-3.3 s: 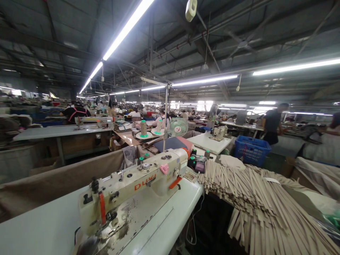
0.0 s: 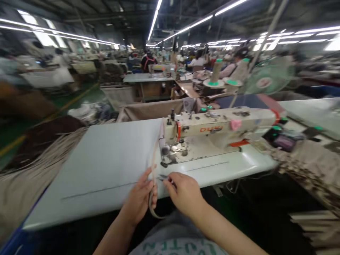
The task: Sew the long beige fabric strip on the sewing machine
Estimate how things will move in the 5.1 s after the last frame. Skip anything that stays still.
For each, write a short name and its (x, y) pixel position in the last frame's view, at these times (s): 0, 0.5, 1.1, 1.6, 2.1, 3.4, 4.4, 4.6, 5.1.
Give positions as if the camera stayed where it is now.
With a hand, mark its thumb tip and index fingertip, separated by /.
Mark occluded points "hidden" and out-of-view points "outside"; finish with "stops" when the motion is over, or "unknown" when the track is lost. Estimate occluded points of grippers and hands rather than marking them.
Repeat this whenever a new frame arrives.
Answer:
long beige fabric strip: (154, 174) (154, 178) (162, 174) (175, 171) (173, 169) (174, 169) (175, 170) (175, 170) (177, 175)
small thread snips: (165, 178) (161, 179) (161, 184) hidden hidden hidden hidden hidden hidden
left hand: (154, 181)/(152, 168) (154, 182)/(153, 168) (163, 190)/(165, 176) (164, 190)/(169, 177) (164, 168)/(161, 154) (169, 160)/(169, 151) stops
right hand: (166, 181)/(168, 183) (163, 180)/(167, 184) (168, 193)/(160, 189) (185, 170)/(172, 166) (179, 166)/(170, 163) (175, 161)/(170, 158) (173, 160)/(170, 156) (173, 160)/(170, 156) (174, 174)/(172, 168)

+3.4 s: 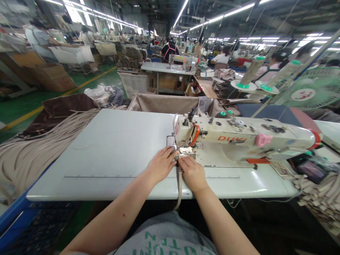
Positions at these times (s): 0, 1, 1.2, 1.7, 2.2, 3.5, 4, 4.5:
long beige fabric strip: (180, 172) (180, 172) (180, 173) (182, 179) (182, 179) (181, 177) (180, 172) (180, 171)
right hand: (181, 163)/(178, 159) (180, 161)/(177, 157) (180, 162)/(177, 157) (179, 178)/(177, 171) (177, 174)/(178, 164) (178, 173)/(177, 165) (177, 173)/(178, 162) (180, 171)/(178, 160)

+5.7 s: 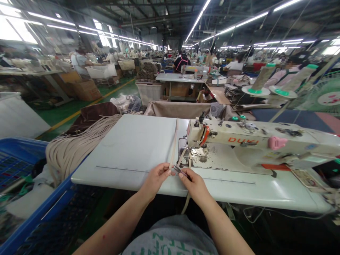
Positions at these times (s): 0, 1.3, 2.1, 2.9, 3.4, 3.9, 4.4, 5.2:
long beige fabric strip: (173, 168) (171, 171) hidden (174, 172) (175, 172) (172, 169) (190, 171) (190, 171)
small thread snips: (178, 170) (178, 173) (179, 174) (180, 170) (179, 171) (192, 168) (197, 171) (199, 171)
left hand: (173, 170)/(174, 167) (173, 169)/(166, 165) unknown
right hand: (180, 172)/(179, 175) (178, 173)/(179, 179) (178, 174)/(180, 183) (182, 172)/(181, 175) (183, 171)/(181, 175) (194, 171)/(193, 176) (198, 172)/(198, 180) (198, 175)/(199, 179)

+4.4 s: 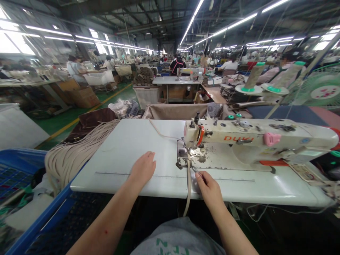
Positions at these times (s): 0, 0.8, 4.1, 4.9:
long beige fabric strip: (189, 174) (189, 174) (189, 181) (199, 203)
small thread snips: (195, 171) (197, 171) (235, 148) (235, 148)
left hand: (157, 161)/(157, 154) (137, 140)/(133, 133) (127, 216)/(130, 207) (183, 205)/(186, 188)
right hand: (196, 173)/(197, 181) (197, 175)/(198, 179) (184, 209)/(184, 205) (201, 218)/(192, 226)

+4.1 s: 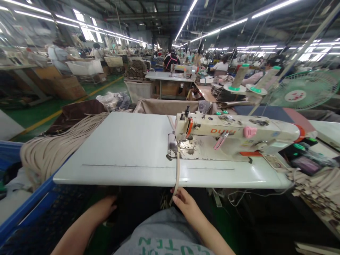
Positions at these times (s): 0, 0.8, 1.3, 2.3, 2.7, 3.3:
long beige fabric strip: (178, 170) (184, 182) (183, 177) (182, 166) (182, 169) (182, 166)
left hand: (116, 207)/(120, 199) (171, 192)/(175, 177) (116, 172)/(106, 174) (179, 158)/(181, 155) (178, 159)/(181, 157) (178, 159)/(181, 158)
right hand: (172, 195)/(172, 193) (186, 201)/(178, 209) (185, 205)/(179, 218) (185, 203)/(180, 222) unknown

